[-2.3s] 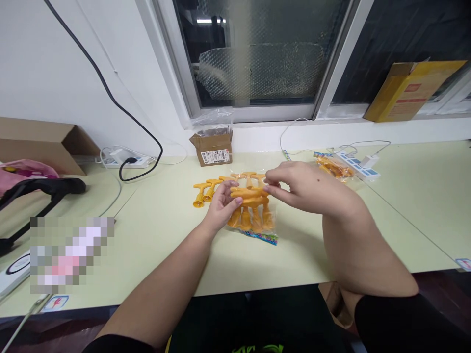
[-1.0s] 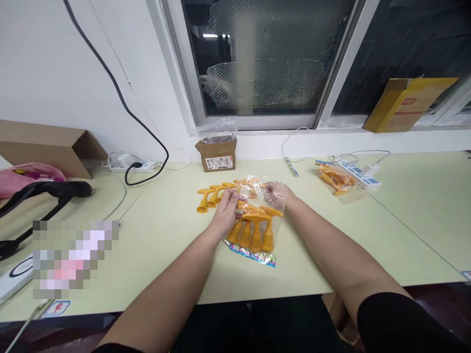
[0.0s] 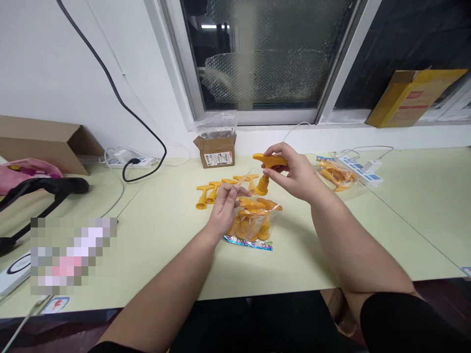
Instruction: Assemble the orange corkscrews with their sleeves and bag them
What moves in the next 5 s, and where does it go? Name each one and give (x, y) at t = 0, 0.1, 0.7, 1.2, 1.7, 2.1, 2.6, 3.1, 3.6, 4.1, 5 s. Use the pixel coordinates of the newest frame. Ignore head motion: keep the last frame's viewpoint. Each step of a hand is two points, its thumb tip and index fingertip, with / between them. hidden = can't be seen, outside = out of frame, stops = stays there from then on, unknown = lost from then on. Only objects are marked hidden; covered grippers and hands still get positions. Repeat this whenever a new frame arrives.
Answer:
clear bag of orange corkscrews: (252, 222) (252, 220) (250, 217) (251, 219) (250, 218) (250, 220) (250, 220) (251, 222) (252, 221) (249, 214) (257, 202)
orange corkscrew with sleeve: (266, 172) (272, 166) (280, 176) (285, 161) (284, 171) (264, 176) (256, 190) (248, 202) (254, 206) hidden hidden
left hand: (235, 192)/(235, 195) (234, 192)/(235, 195) (230, 190)/(231, 193) (229, 193)/(232, 196) (229, 193)/(231, 195) (229, 194)/(232, 194) (232, 193)/(235, 194) (235, 198)/(238, 200) (240, 202)/(243, 202) (227, 190)/(227, 192) (250, 206)/(253, 193)
right hand: (265, 173)/(266, 158) (271, 165)/(273, 152) (278, 168)/(279, 152) (288, 162)/(292, 147) (280, 173)/(279, 161) (266, 172)/(275, 161) unknown

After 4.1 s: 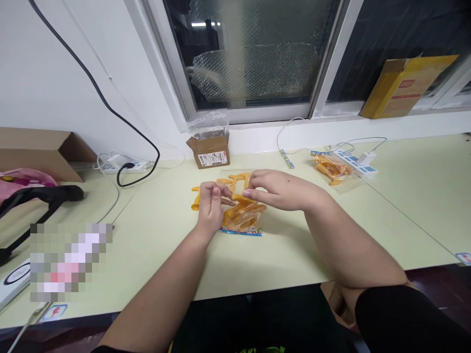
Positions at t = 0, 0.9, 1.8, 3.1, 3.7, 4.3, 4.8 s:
clear bag of orange corkscrews: (241, 213) (250, 200) (257, 196) (258, 211) (255, 209) (256, 226) (262, 222)
left hand: (219, 190)/(219, 192) (243, 204)/(247, 192) unknown
right hand: (246, 198)/(252, 201) (253, 170)/(261, 138) (261, 211)/(259, 185) (274, 179)/(270, 186) (277, 180)/(272, 184) (268, 189)/(272, 194) (268, 186)/(275, 191)

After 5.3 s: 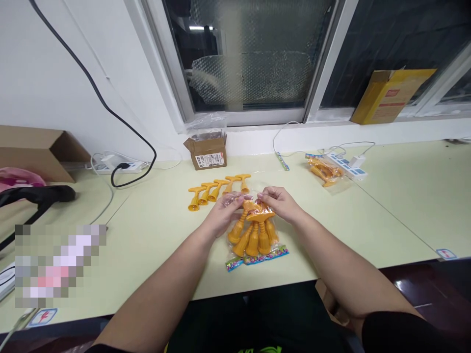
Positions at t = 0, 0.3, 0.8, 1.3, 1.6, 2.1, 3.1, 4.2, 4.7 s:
clear bag of orange corkscrews: (255, 231) (253, 236) (252, 237) (257, 221) (257, 213) (258, 202) (266, 197) (258, 207) (254, 211)
left hand: (245, 198)/(247, 197) (246, 200)/(242, 203) (247, 203)/(240, 204) (250, 235)/(258, 229) (248, 239)/(259, 225) (251, 223)/(255, 209) (249, 216)/(245, 205) (247, 210)/(243, 188) (232, 193)/(230, 200)
right hand: (258, 195)/(263, 203) (258, 197)/(262, 205) (258, 199)/(264, 202) (266, 183)/(272, 191) (272, 183)/(269, 182) (260, 202)/(258, 192) (263, 196)/(263, 191) (255, 218)/(255, 204) (260, 208)/(254, 196)

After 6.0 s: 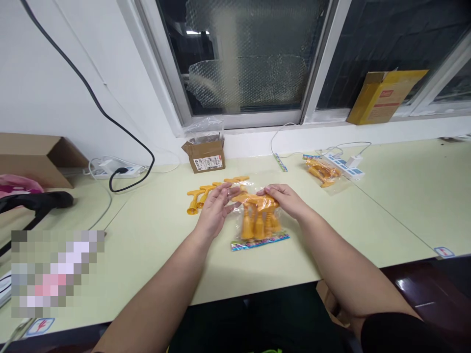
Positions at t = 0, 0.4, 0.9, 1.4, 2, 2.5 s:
clear bag of orange corkscrews: (258, 218) (294, 181) (297, 179) (305, 185) (307, 177) (309, 179)
left hand: (228, 190)/(231, 188) (245, 207)/(245, 205) (251, 220)/(252, 220) (251, 222)/(252, 223) stops
right hand: (264, 189)/(259, 196) (314, 166)/(308, 168) (304, 186)/(298, 188) (329, 191)/(323, 181) (296, 188)/(291, 179) (261, 182)/(258, 177)

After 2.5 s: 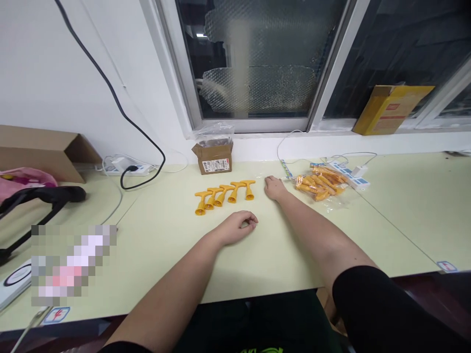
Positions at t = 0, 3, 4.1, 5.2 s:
clear plastic bag with colorful header: (269, 173) (255, 195) (250, 247) (244, 187)
left hand: (254, 226)/(256, 225) (231, 174)/(226, 166) (248, 213)/(244, 209) (223, 192)/(229, 184)
right hand: (266, 186)/(263, 180) (278, 183)/(282, 184) (265, 203)/(261, 196) (289, 180)/(283, 180)

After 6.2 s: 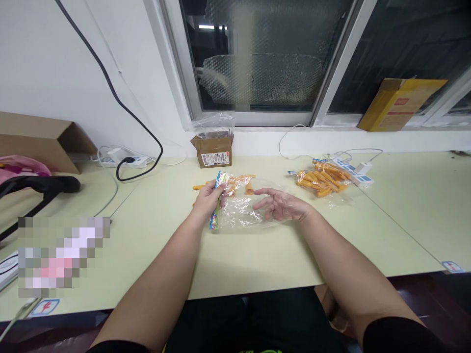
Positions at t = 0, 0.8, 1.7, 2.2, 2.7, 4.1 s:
clear plastic bag with colorful header: (247, 206) (257, 179) (226, 179) (232, 183) (235, 193) (235, 190)
orange corkscrew with sleeve: (249, 183) (249, 183) (249, 183) (259, 190) (270, 194) (248, 194)
left hand: (229, 183)/(225, 190) (240, 204)/(240, 189) (188, 176)/(199, 167) (193, 178)/(205, 172) (203, 179)/(211, 176) (231, 187)/(225, 176)
right hand: (276, 204)/(255, 195) (266, 190)/(267, 168) (281, 181)/(280, 180) (257, 200)/(256, 193) (273, 200)/(270, 191) (262, 196)/(256, 190)

